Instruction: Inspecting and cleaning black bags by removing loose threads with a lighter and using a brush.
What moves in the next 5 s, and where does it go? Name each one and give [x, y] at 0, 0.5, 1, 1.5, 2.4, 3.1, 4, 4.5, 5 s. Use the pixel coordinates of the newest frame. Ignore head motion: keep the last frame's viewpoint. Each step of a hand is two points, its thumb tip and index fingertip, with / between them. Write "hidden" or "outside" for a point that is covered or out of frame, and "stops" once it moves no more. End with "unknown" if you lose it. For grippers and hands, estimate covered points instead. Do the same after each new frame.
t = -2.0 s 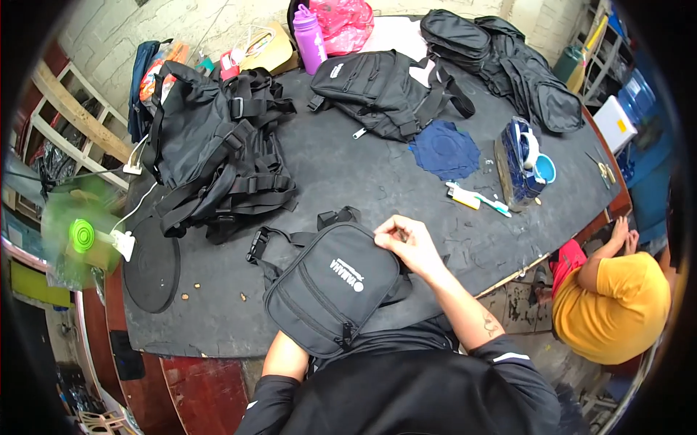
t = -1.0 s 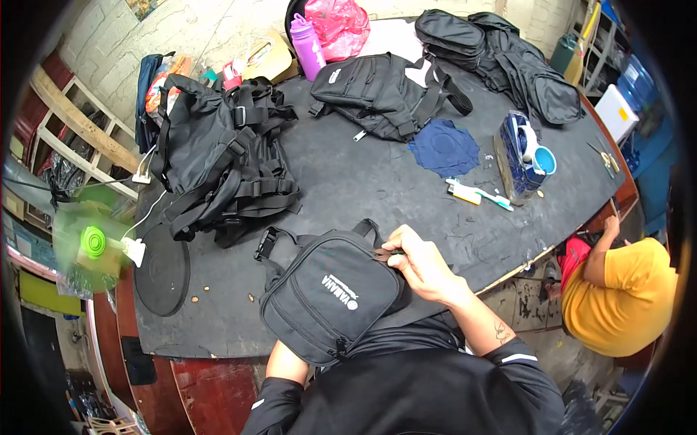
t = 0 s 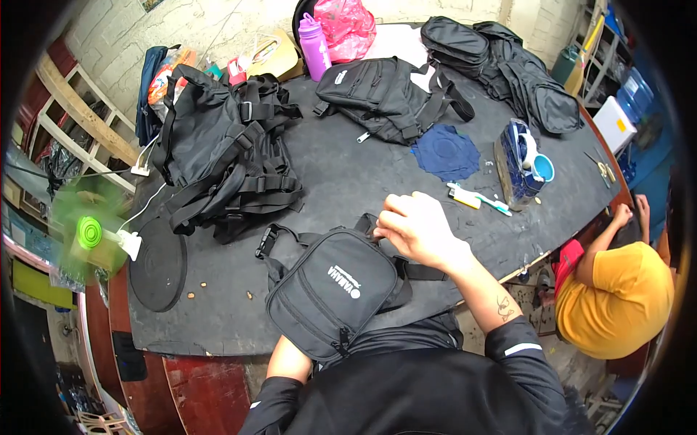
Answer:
black Yamaha leg bag: [332, 293] [328, 289] [324, 290] [326, 289] [324, 290] [325, 290] [326, 202] [335, 182] [327, 177]
green thread snips: [379, 237] [372, 230] [367, 229] [378, 236] [370, 232] [369, 233] [416, 282] [424, 235] [456, 229]
left hand: [370, 271]/[367, 263] [371, 264]/[364, 259] [355, 264]/[350, 259] [373, 262]/[368, 258] [376, 263]/[372, 255] [375, 262]/[367, 260] [338, 220]/[325, 193] [298, 194]/[322, 168] [290, 191]/[310, 161]
right hand: [382, 234]/[393, 229] [373, 229]/[383, 223] [370, 229]/[379, 222] [382, 235]/[392, 228] [370, 230]/[380, 223] [370, 231]/[381, 224] [412, 239]/[387, 273] [422, 206]/[426, 217] [425, 217]/[430, 224]

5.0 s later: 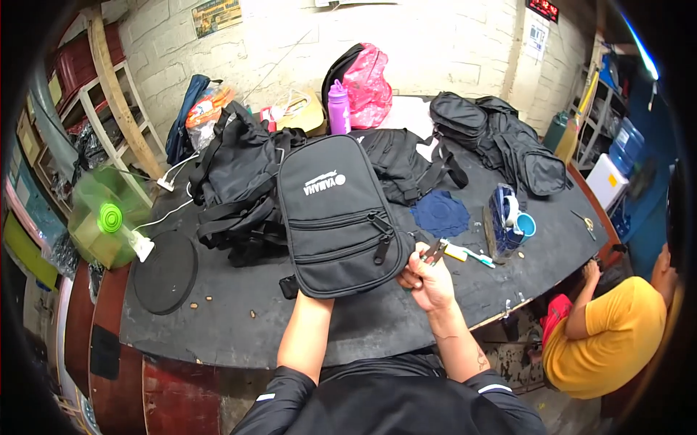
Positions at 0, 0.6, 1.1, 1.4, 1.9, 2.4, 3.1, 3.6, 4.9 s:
black Yamaha leg bag: [340, 217] [352, 279] [343, 288] [337, 284] [362, 261] [341, 255] [365, 239] [360, 229] [402, 268]
green thread snips: [432, 253] [426, 190] [417, 223] [418, 234] [436, 200] [418, 257] [418, 257] [418, 257] hidden
right hand: [412, 254]/[416, 260] [401, 186]/[406, 201] [404, 211]/[397, 225] [398, 221]/[395, 232] [424, 188]/[415, 201] [388, 267]/[401, 226] [426, 168]/[360, 182] [419, 230]/[413, 254] [401, 233]/[419, 219]

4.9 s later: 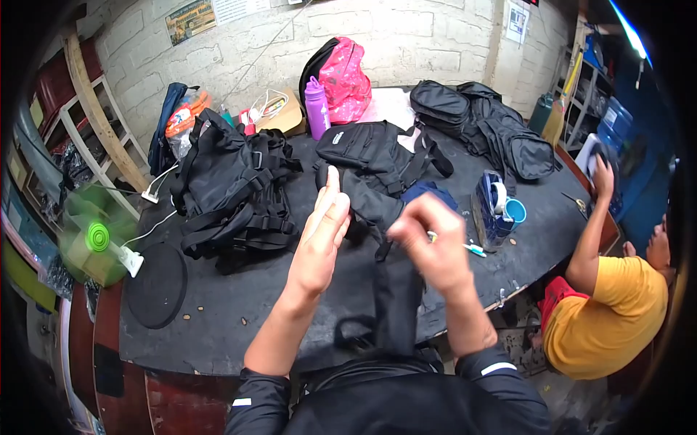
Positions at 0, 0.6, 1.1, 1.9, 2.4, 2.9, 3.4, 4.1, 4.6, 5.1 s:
black Yamaha leg bag: [390, 266] [381, 275] [386, 277] [347, 278] [356, 288] [361, 270] [364, 275] [375, 239] [363, 238] [369, 230]
left hand: [333, 196]/[336, 176] [331, 206]/[321, 188] [354, 245]/[326, 198] [374, 251]/[368, 227] [341, 247]/[338, 241] [310, 204]/[316, 204] [301, 215]/[328, 215] [285, 197]/[304, 184] [267, 195]/[280, 177] [275, 182]/[301, 169]
right hand: [387, 230]/[405, 214] [383, 236]/[389, 236] [407, 197]/[411, 210] [388, 234]/[391, 229] [378, 258]/[370, 234] [365, 263]/[369, 208] [442, 226]/[411, 197] [441, 183]/[441, 168] [435, 179]/[429, 169] [438, 162]/[421, 154]

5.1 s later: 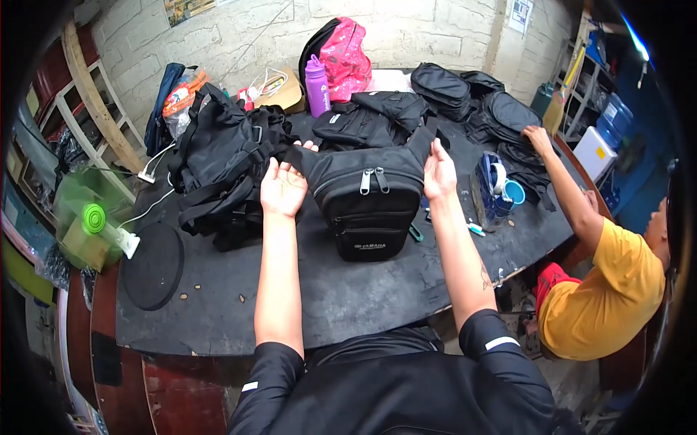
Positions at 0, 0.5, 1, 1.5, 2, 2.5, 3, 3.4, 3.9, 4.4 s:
black Yamaha leg bag: [367, 204] [353, 204] [351, 220] [359, 242] [367, 258] [355, 262] [361, 275] [365, 278] [373, 287] [351, 267]
left hand: [273, 156]/[298, 143] [335, 125]/[339, 136] [362, 130]/[375, 131] [355, 132]/[354, 126] [356, 163]/[354, 166] [326, 188]/[313, 169] [339, 201]/[320, 173] [349, 204]/[329, 175] [339, 197]/[328, 168] [295, 187]/[286, 158]
right hand: [436, 139]/[419, 131] [390, 146]/[388, 146] [381, 169]/[398, 125] [365, 191]/[368, 152] [381, 203]/[396, 186] [395, 202]/[404, 189] [359, 232]/[381, 216] [375, 256]/[396, 170] [352, 239]/[376, 168] [385, 211]/[377, 161]

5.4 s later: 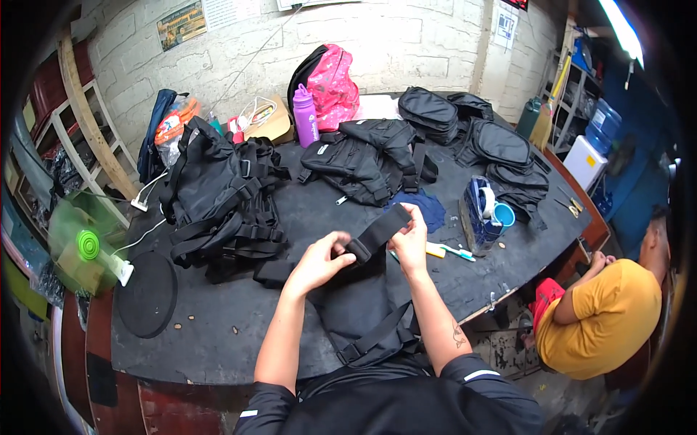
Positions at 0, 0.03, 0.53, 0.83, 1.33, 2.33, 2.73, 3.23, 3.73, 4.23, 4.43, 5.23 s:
black Yamaha leg bag: [362, 307] [361, 306] [362, 298] [373, 285] [348, 250] [343, 244] [344, 245] [351, 253] [364, 249] stops
left hand: [348, 253]/[344, 239] [347, 251]/[344, 245] [336, 233]/[329, 241] [281, 276]/[287, 277] [277, 249]/[278, 233] [348, 296]/[355, 296] [350, 294]/[350, 289] [335, 287]/[333, 282] [364, 288]/[367, 287] [367, 283]/[369, 285] [368, 285]/[370, 288] [372, 287]/[375, 289]
right hand: [387, 233]/[398, 206] [388, 233]/[401, 203] [372, 240]/[366, 207] [416, 210]/[416, 181] [399, 250]/[393, 223] [362, 309]/[357, 294] [478, 178]/[470, 184] [505, 190]/[514, 190] [517, 176]/[520, 173] [384, 284]/[378, 270] [380, 287]/[376, 275] [366, 296]/[365, 262]

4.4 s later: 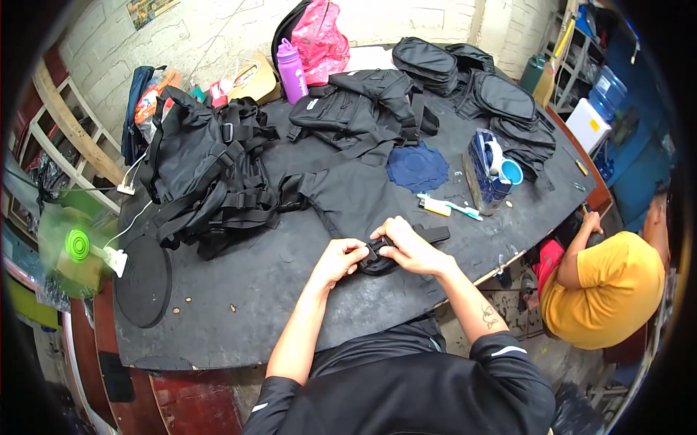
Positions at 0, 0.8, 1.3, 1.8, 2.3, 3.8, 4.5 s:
black Yamaha leg bag: [357, 207] [360, 204] [359, 208] [361, 210] [357, 213] [374, 205] [371, 233]
left hand: [368, 249]/[370, 253] [373, 251]/[376, 253] [370, 232]/[376, 250] [319, 268]/[326, 268] [341, 243]/[346, 236] [385, 172]/[387, 173] [394, 220]/[394, 220]
right hand: [381, 252]/[376, 238] [367, 262]/[363, 225] [417, 251]/[404, 212] [431, 232]/[442, 220] [422, 235]/[424, 230] [332, 318]/[323, 284] [435, 258]/[456, 230]

